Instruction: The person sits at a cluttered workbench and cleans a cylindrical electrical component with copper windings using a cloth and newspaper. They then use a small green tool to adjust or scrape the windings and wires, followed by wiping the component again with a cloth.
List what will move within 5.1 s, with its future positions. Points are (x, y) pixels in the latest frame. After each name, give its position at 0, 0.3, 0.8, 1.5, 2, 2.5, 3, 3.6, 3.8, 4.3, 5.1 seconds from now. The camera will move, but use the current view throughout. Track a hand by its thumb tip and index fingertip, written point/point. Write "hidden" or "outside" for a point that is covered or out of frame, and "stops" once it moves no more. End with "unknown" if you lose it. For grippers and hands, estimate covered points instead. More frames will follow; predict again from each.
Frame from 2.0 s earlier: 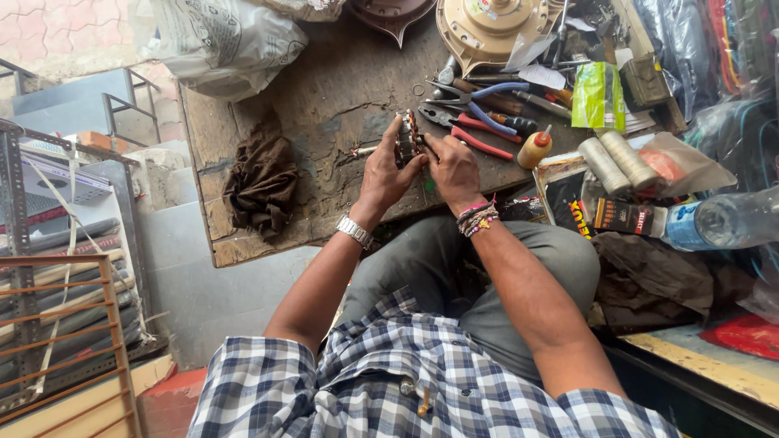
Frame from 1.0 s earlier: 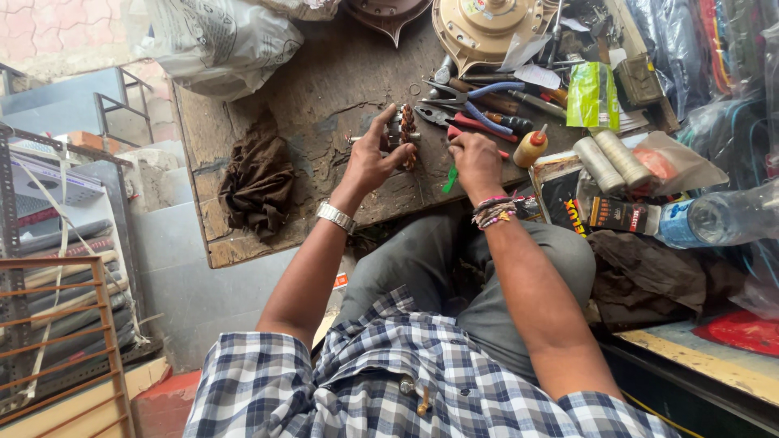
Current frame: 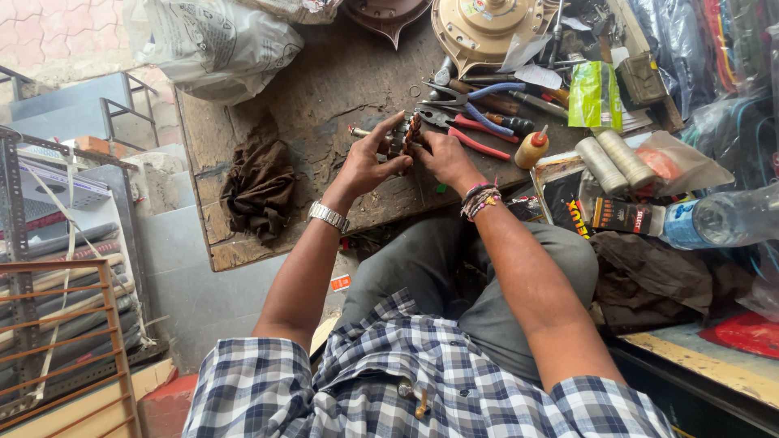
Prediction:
left hand: (409, 163)/(399, 111) (410, 165)/(401, 112) (413, 164)/(404, 110) (413, 163)/(404, 109) (407, 152)/(394, 104) (413, 157)/(402, 105) (416, 158)/(404, 106) (417, 145)/(405, 97) (423, 124)/(408, 101) (426, 104)/(417, 105) (423, 99)/(414, 103)
right hand: (412, 148)/(414, 141) (414, 150)/(418, 140) (428, 148)/(426, 144) (419, 142)/(409, 141) (433, 126)/(435, 139) (413, 137)/(418, 139) (429, 129)/(423, 144) (417, 145)/(418, 132) (417, 146)/(414, 141) (424, 144)/(419, 137) (421, 141)/(425, 141)

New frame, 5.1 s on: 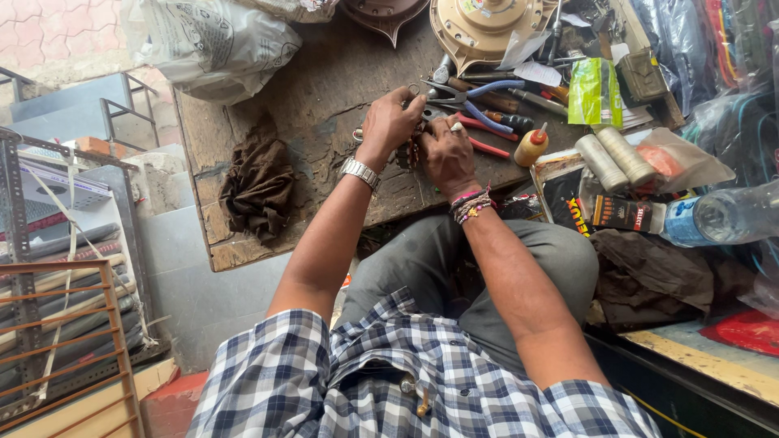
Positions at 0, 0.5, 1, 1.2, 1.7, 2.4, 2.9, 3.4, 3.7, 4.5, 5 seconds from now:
small yellowish squeeze bottle with red nozzle: (532, 147) (532, 147) (532, 147) (528, 149) (472, 140) (458, 138) (549, 114) (544, 136) stops
right hand: (420, 140)/(424, 140) (431, 131)/(441, 131) (547, 173)/(560, 134) (525, 166)/(534, 137) (466, 154)/(473, 122) (452, 151)/(458, 121) (544, 120)/(567, 101) (539, 132)/(550, 110) (420, 133)/(421, 120) (418, 138)/(417, 127) (422, 141)/(416, 130)

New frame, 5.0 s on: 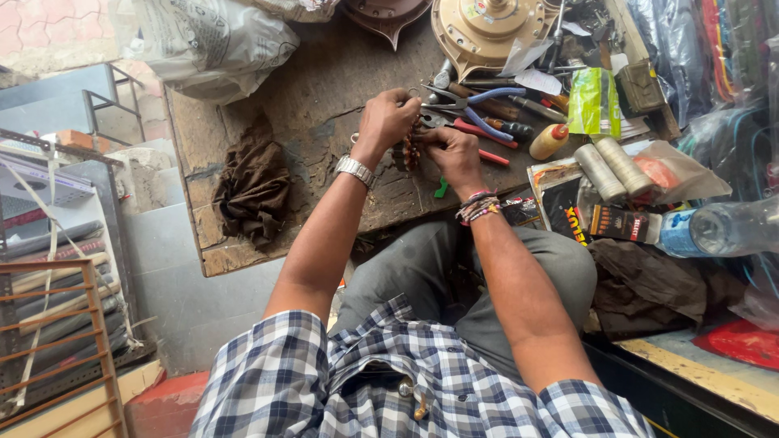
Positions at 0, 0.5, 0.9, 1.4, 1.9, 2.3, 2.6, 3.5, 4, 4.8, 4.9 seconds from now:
copper-wound fan stator with shaft: (407, 147) (407, 148) (406, 148) (406, 146) (409, 144) (407, 147) (409, 148) (408, 146) (410, 147) (421, 127) (419, 121)
left hand: (416, 100)/(412, 105) (421, 102)/(415, 103) (420, 103)/(414, 103) (420, 102)/(414, 105) (419, 100)/(414, 101) (419, 102)/(413, 104) (419, 102)/(414, 103) (422, 103)/(417, 103) (423, 103)/(419, 105) (431, 114)/(422, 94) (428, 128)/(416, 93)

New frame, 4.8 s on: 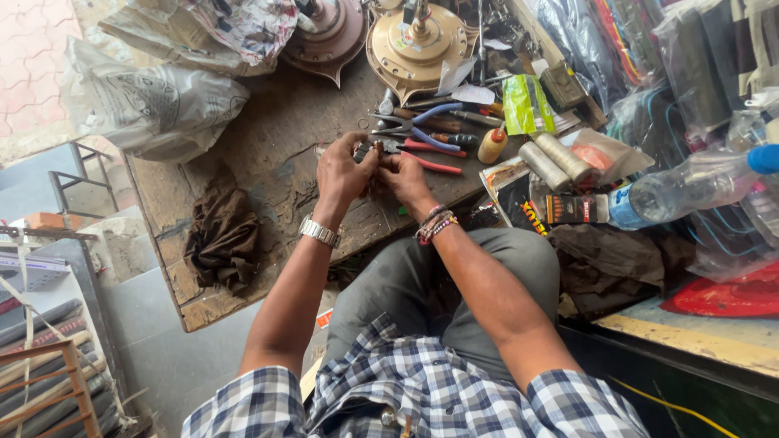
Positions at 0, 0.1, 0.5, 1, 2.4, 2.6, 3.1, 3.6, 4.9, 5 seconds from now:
copper-wound fan stator with shaft: (370, 165) (367, 160) (367, 177) (367, 185) stops
left hand: (374, 153)/(363, 137) (373, 166)/(356, 138) (374, 161)/(358, 146) (368, 147)/(362, 144) (364, 142)/(359, 144) stops
right hand: (375, 167)/(372, 169) (377, 167)/(373, 163) (377, 169)/(379, 177) (377, 175)/(376, 174) (418, 147)/(398, 160) (406, 159)/(402, 162) (384, 173)/(384, 164) (376, 175)/(375, 167) (393, 175)/(389, 168) (400, 176)/(402, 169)

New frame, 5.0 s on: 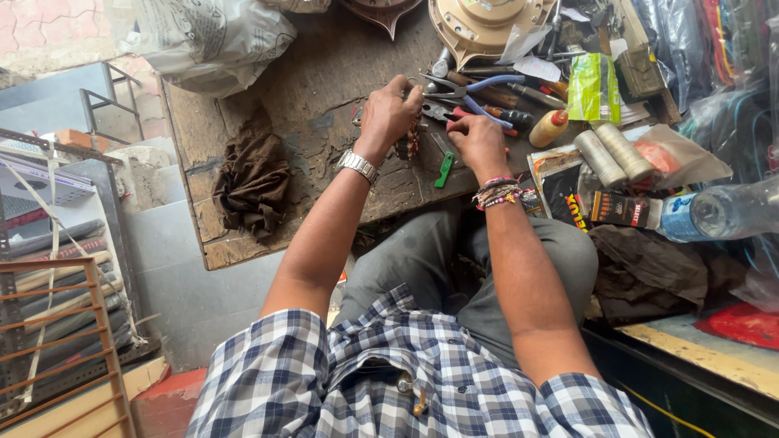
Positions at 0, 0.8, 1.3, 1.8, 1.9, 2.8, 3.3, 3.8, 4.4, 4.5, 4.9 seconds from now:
small green-handled blade tool: (446, 167) (441, 130) (429, 134) (428, 134) (436, 135) (429, 179) (431, 177) stops
right hand: (446, 136)/(448, 128) (435, 130)/(440, 117) (424, 133)/(426, 120) stops

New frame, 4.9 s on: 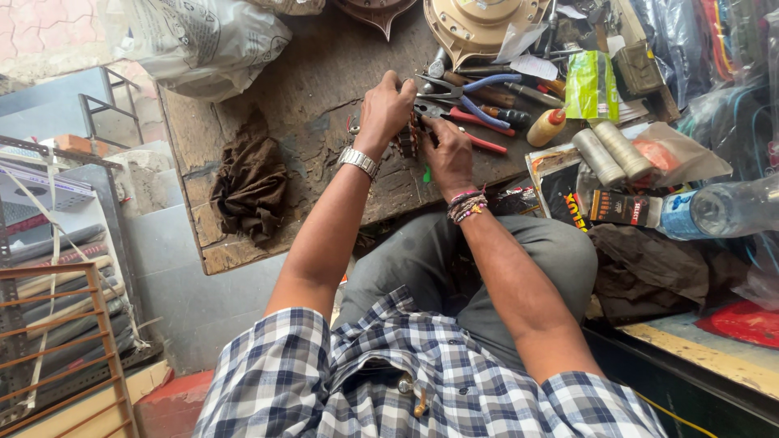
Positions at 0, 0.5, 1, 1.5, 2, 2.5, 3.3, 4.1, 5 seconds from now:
small green-handled blade tool: (427, 174) (453, 163) (453, 163) (453, 163) (453, 163) (453, 163) hidden hidden hidden
dark brown cloth rag: (250, 183) (250, 183) (250, 183) (250, 183) (265, 178) (338, 172) (444, 186) (414, 183) (432, 185)
left hand: (410, 80)/(398, 88) (408, 81)/(402, 91) (426, 81)/(414, 86) (427, 78)/(417, 83) (427, 75)/(418, 81) (429, 79)/(417, 82) (427, 81)/(415, 88) (431, 88)/(418, 87) (428, 88)/(414, 92)
right hand: (423, 132)/(425, 117) (395, 164)/(409, 138) (324, 210)/(312, 180) (287, 227)/(262, 195) (305, 231)/(286, 205) (349, 216)/(344, 206) (463, 133)/(458, 128) (425, 127)/(426, 120) (449, 142)/(454, 124)

